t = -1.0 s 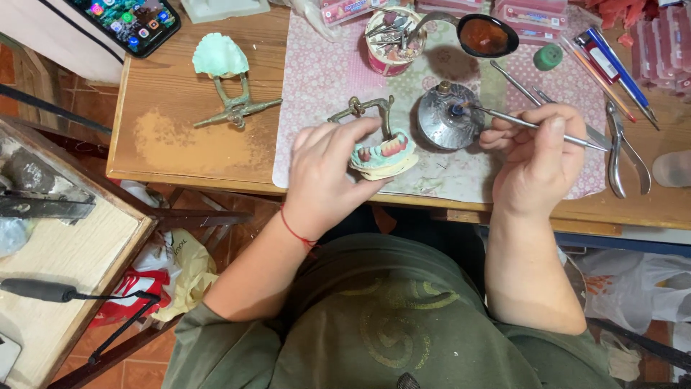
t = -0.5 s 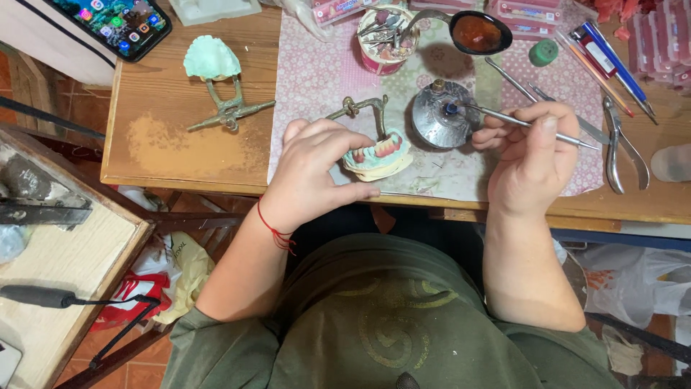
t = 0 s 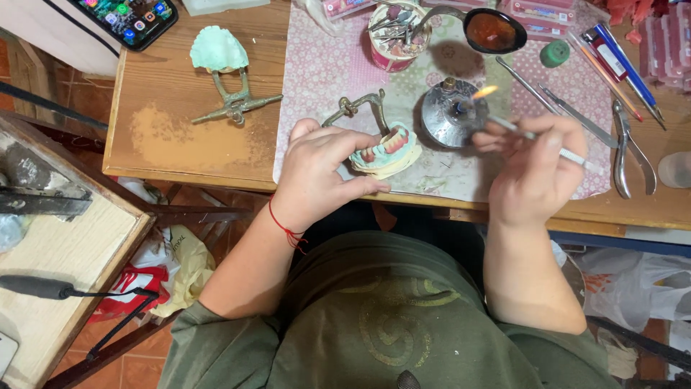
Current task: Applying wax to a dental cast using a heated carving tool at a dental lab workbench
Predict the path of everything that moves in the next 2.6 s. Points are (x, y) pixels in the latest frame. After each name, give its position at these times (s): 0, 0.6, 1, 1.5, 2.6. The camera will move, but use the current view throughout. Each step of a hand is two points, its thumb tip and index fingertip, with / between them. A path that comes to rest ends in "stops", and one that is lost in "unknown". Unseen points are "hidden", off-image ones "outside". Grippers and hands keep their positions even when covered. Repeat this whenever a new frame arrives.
metal wax carving tool: (532, 137) (427, 212) (421, 217) (435, 225) (543, 141)
dental cast with pink wax on metal articulator frame: (385, 151) (385, 151) (386, 151) (385, 151) (320, 125)
left hand: (388, 189)/(373, 148) (391, 190)/(379, 143) (388, 185)/(378, 144) (390, 187)/(378, 143) (320, 153)/(305, 126)
right hand: (549, 134)/(525, 130) (416, 228)/(409, 202) (406, 224)/(400, 205) (426, 239)/(412, 204) (542, 132)/(533, 127)

